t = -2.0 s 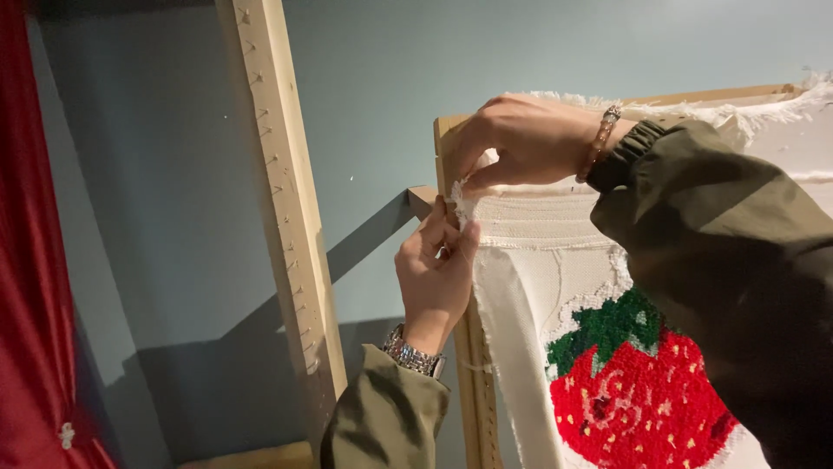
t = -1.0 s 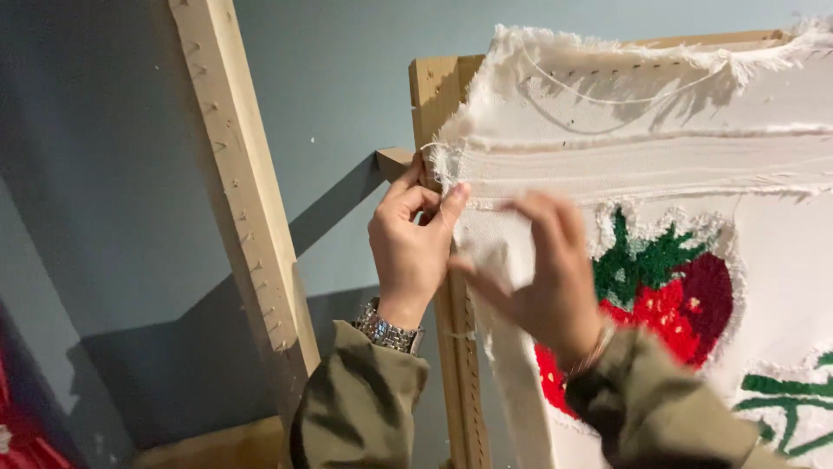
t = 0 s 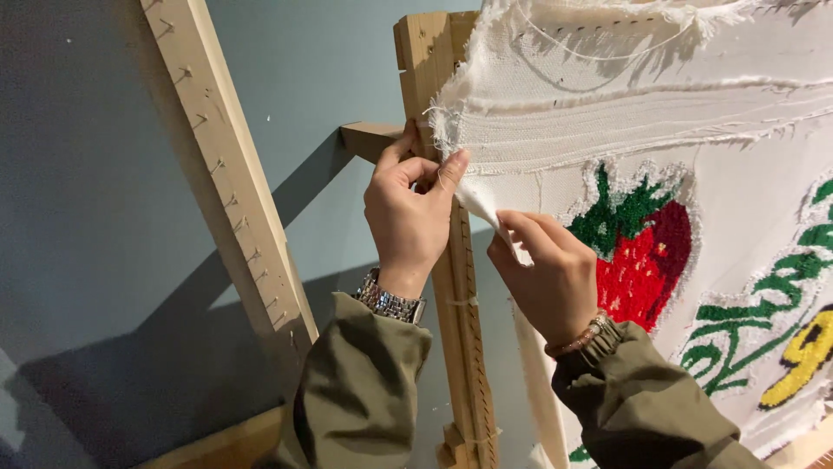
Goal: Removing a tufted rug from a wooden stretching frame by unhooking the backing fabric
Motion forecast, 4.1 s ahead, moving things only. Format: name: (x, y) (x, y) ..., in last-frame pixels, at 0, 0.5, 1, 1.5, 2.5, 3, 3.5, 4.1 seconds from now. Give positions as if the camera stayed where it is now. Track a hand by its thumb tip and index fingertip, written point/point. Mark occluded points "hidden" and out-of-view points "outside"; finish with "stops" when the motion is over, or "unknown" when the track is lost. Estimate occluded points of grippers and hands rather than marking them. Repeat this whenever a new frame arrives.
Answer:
white backing fabric with tufted strawberry and lettering: (679, 263) (670, 265) (649, 265) (642, 261) (658, 266) (667, 277) stops
left hand: (461, 154)/(449, 186) (455, 151)/(446, 180) (450, 150)/(439, 180) (450, 155)/(441, 176) (443, 176)/(433, 183) (464, 225)/(450, 236) (464, 228)/(449, 246) (463, 230)/(450, 244)
right hand: (501, 231)/(493, 218) (481, 222)/(474, 228) (452, 234)/(442, 232) (445, 249)/(448, 250) (434, 269)/(445, 252) (480, 327)/(495, 294) (499, 365)/(507, 315) (523, 354)/(525, 320)

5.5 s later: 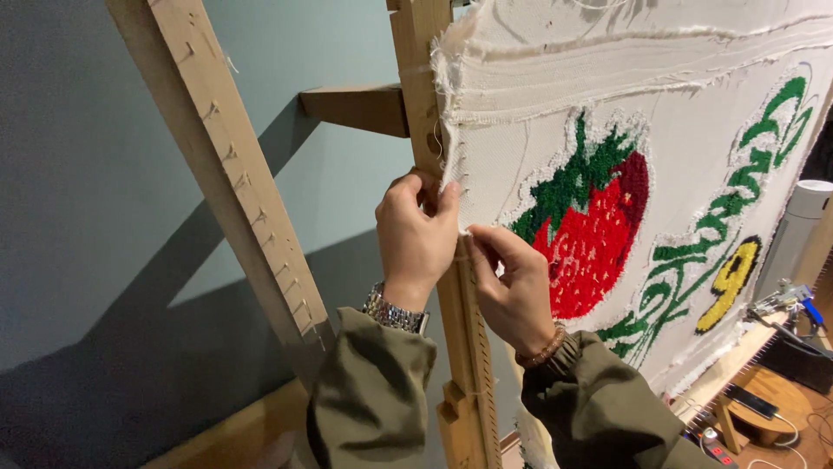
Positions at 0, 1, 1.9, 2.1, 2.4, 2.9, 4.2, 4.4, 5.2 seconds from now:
white backing fabric with tufted strawberry and lettering: (638, 219) (635, 221) (635, 219) (632, 222) (628, 222) (629, 224) (660, 225) (659, 223) (668, 222)
left hand: (451, 185)/(442, 197) (466, 204)/(416, 177) (462, 207)/(419, 191) (462, 206)/(421, 192) (467, 205)/(425, 190) (476, 224)/(432, 203) (478, 241)/(424, 196) (478, 239)/(424, 196) (485, 255)/(430, 195)
right hand: (471, 234)/(460, 236) (472, 276)/(482, 245) (495, 280)/(481, 271) (485, 282)/(471, 274) (472, 287)/(464, 279) (461, 292)/(458, 283) (483, 286)/(493, 254) (472, 293)/(485, 249) (479, 311)/(489, 263)

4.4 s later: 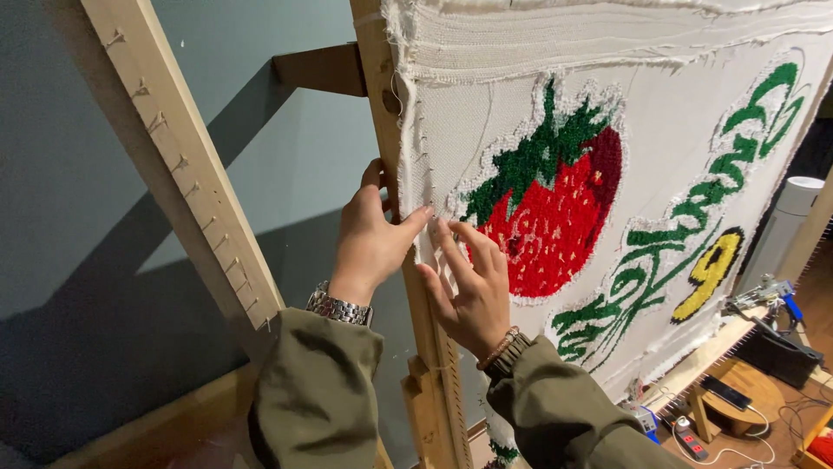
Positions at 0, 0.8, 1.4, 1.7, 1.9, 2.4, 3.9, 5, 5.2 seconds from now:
white backing fabric with tufted strawberry and lettering: (610, 198) (619, 198) (625, 189) (629, 189) (633, 186) (623, 190) (603, 195) (610, 197) (613, 198)
left hand: (429, 210)/(379, 165) (435, 226)/(385, 164) (432, 241)/(376, 177) (430, 244)/(371, 180) (434, 242)/(378, 179) (438, 232)/(384, 167) (432, 234)/(417, 246) (440, 263)/(404, 241) (446, 266)/(404, 238)
right hand: (423, 265)/(438, 221) (430, 284)/(441, 236) (426, 308)/(459, 254) (451, 296)/(446, 277) (448, 295)/(446, 273) (452, 289)/(455, 286) (437, 293)/(438, 286) (455, 319)/(465, 295) (454, 316)/(466, 298)

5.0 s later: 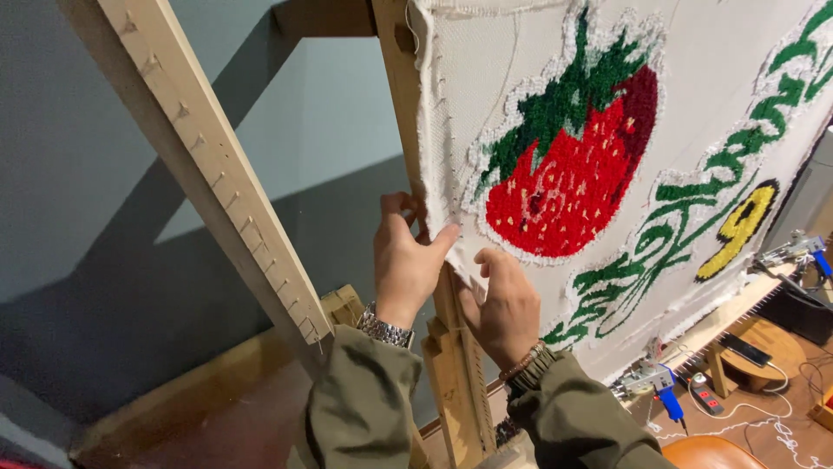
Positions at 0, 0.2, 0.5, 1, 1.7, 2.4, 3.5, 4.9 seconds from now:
left hand: (452, 228)/(413, 206) (458, 232)/(413, 203) (457, 231)/(416, 204) (459, 228)/(416, 206) (453, 223)/(417, 204) (456, 231)/(421, 207) (463, 252)/(424, 213) (461, 244)/(416, 209)
right hand: (469, 286)/(479, 262) (468, 283)/(480, 264) (475, 283)/(483, 278) (469, 275)/(479, 279) (465, 291)/(472, 287) (450, 295)/(455, 288) (472, 301)/(487, 291) (473, 323)/(479, 321)

